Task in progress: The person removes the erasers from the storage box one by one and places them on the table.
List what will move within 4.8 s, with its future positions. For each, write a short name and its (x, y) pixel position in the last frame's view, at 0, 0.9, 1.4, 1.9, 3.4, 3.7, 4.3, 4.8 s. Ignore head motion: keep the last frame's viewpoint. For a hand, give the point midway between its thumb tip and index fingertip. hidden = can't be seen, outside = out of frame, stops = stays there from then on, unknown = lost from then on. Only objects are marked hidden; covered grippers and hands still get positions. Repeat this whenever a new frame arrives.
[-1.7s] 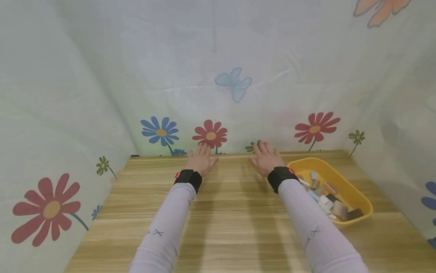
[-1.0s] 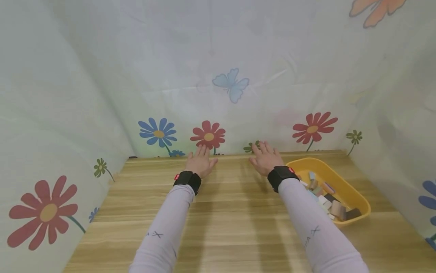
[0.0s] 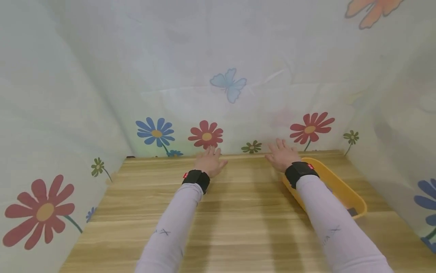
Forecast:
yellow plastic storage box: (330, 190) (321, 192) (318, 193) (300, 191) (236, 192) (232, 193) stops
left hand: (227, 155) (294, 185) (293, 181) (275, 177) (219, 175) (216, 175) stops

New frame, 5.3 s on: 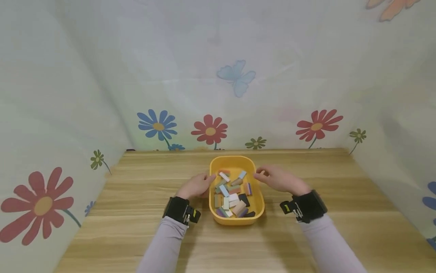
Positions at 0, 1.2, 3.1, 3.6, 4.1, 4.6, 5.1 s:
peach-pink eraser: (238, 208) hidden (341, 189) hidden hidden hidden (350, 201)
right hand: (255, 176) (236, 209) (335, 190) unknown

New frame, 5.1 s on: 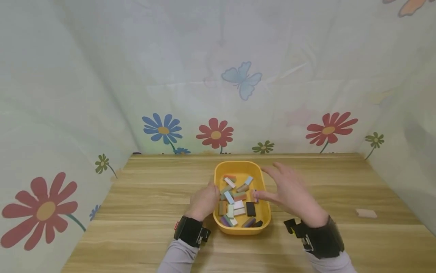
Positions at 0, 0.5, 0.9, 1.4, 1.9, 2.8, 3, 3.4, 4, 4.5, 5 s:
orange and dark gray eraser: (249, 222) (245, 219) (243, 216) (242, 217) (252, 205) (347, 172) (343, 176) (328, 189) (327, 196) (332, 195) (332, 195)
right hand: (259, 180) (242, 212) (244, 220) (246, 220) (253, 210) (336, 171) (333, 176) (325, 189) (324, 195) (327, 165) (284, 165)

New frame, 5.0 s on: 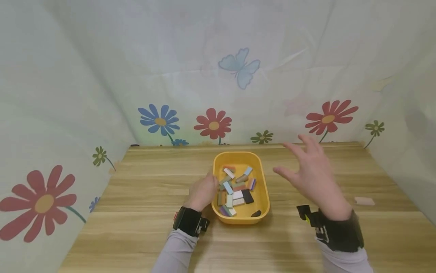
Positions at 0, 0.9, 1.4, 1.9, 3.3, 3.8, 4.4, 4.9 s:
pale green eraser: (230, 201) hidden hidden hidden (295, 169) (298, 173) (302, 179) (302, 179)
right hand: (281, 156) (225, 201) (227, 204) (229, 206) (296, 172) (298, 177) (295, 168) (275, 165)

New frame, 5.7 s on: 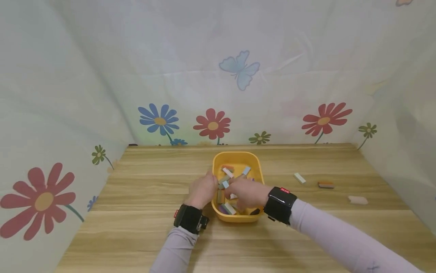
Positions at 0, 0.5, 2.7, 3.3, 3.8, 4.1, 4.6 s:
off-white and beige eraser: hidden hidden (316, 162) (314, 165) (322, 173) stops
right hand: (236, 201) (236, 205) (316, 168) (314, 170) unknown

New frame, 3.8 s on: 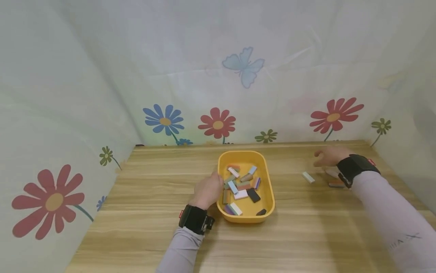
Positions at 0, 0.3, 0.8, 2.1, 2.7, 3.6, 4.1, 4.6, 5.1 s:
purple and orange eraser: (256, 183) (256, 183) (256, 183) (250, 181) (278, 149) hidden hidden (349, 171) (349, 171)

